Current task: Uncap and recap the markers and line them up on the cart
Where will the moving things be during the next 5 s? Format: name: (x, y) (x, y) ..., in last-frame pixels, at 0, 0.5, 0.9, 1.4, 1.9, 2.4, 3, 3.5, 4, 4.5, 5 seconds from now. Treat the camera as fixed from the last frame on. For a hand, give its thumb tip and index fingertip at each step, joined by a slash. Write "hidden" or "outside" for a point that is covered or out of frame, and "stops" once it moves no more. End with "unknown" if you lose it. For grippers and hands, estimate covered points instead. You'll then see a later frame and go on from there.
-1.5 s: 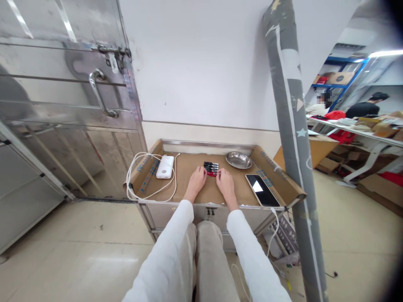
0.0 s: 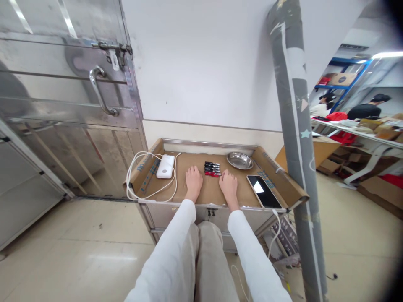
left hand: (197, 173)/(197, 171) (204, 174)/(205, 173) (208, 177)/(208, 177) (209, 171)/(209, 170) (210, 172)/(211, 172) (210, 172)/(210, 171) (211, 173)/(211, 173) (215, 180)/(213, 178) (210, 172)/(210, 172) (211, 172)/(210, 170) (210, 171)/(210, 168)
right hand: (224, 177)/(224, 176) (223, 175)/(221, 173) (216, 177)/(214, 177) (219, 179)/(219, 177) (217, 173)/(216, 172) (217, 172)/(215, 172) (215, 173)/(212, 173) (219, 171)/(218, 170) (222, 170)/(220, 169) (220, 170)/(219, 169) (217, 175)/(217, 162)

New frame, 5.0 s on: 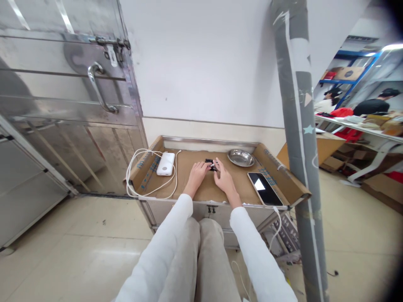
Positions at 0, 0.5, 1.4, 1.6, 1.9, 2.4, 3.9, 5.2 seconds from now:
red marker: (210, 167) (194, 166) stops
black marker: (212, 169) (212, 169) (211, 170) (212, 170) (213, 167) (211, 169) (191, 168) (192, 167)
left hand: (211, 168)/(211, 165) (196, 166)/(199, 167) (208, 173)/(210, 173) (209, 174)/(212, 171) (208, 174)/(214, 167) (211, 174)/(210, 173) (194, 169)/(195, 167) (209, 170)/(211, 168)
right hand: (217, 172)/(217, 159) (219, 173)/(214, 171) (214, 173)/(213, 173) (213, 174)/(212, 174) (216, 171)/(214, 171) (220, 169)/(219, 169) (221, 174)/(216, 167) (219, 172)/(218, 170)

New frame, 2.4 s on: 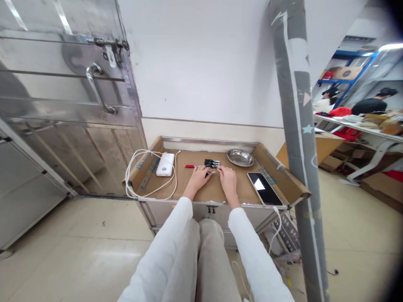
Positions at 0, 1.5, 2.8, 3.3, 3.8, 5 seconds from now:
black marker: (211, 169) (190, 169) stops
black marker: (212, 165) (212, 165) (212, 166) (212, 166) (213, 166) (194, 168)
left hand: (211, 174)/(210, 173) (193, 169)/(195, 167) (209, 170)/(210, 169) (209, 171)/(210, 171) (210, 171)/(214, 165) (199, 167)/(198, 167)
right hand: (220, 169)/(218, 169) (221, 174)/(215, 167) (218, 172)/(218, 170) (217, 171)/(216, 172) (218, 170)/(216, 170) (214, 173)/(213, 160)

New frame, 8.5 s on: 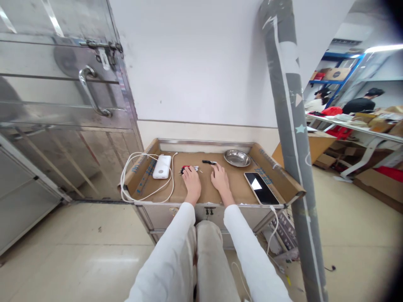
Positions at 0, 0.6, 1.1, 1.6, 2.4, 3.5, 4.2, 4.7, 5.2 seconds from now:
black marker: (210, 162) (210, 162) (210, 162) (210, 162) (210, 162) (210, 168) (192, 172) (190, 176) (188, 176)
left hand: (192, 173)/(193, 170) (198, 173)/(200, 169) (204, 172)/(204, 172) (206, 172)/(208, 173) (209, 171)/(213, 164) (208, 172)/(208, 170) (197, 174)/(197, 171) (197, 176)/(193, 170) (201, 175)/(202, 171)

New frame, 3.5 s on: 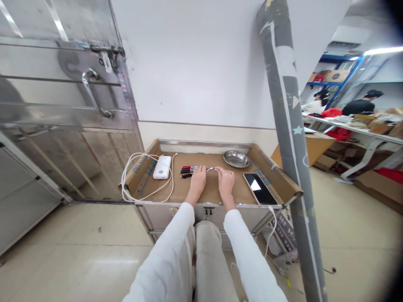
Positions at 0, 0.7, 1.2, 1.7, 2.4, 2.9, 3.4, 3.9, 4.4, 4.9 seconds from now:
black marker: (210, 169) (192, 172) (190, 176) (188, 176) (188, 176) (188, 176) (189, 174) (208, 172) (206, 170) (205, 168)
left hand: (207, 172)/(208, 170) (197, 175)/(196, 172) (196, 177)/(193, 171) (200, 175)/(201, 171) (206, 177)/(209, 177) (206, 177)/(209, 178) (193, 173)/(194, 170) (206, 174)/(208, 171) (206, 169)/(204, 166) (203, 166)/(202, 163)
right hand: (219, 169)/(215, 169) (212, 175)/(212, 161) (213, 175)/(212, 163) (215, 175)/(213, 170) (215, 176)/(212, 172) (215, 176)/(212, 172) (215, 176)/(212, 172) stops

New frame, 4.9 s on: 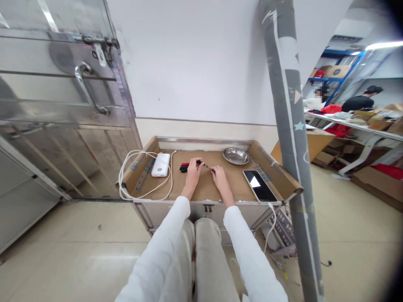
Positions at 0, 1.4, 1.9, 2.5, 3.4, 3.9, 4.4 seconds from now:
left hand: (202, 163)/(201, 160) (204, 168)/(204, 169) (202, 168)/(201, 168) (197, 166)/(196, 167) (199, 169)/(198, 167) (197, 165)/(196, 163) (209, 169)/(209, 166)

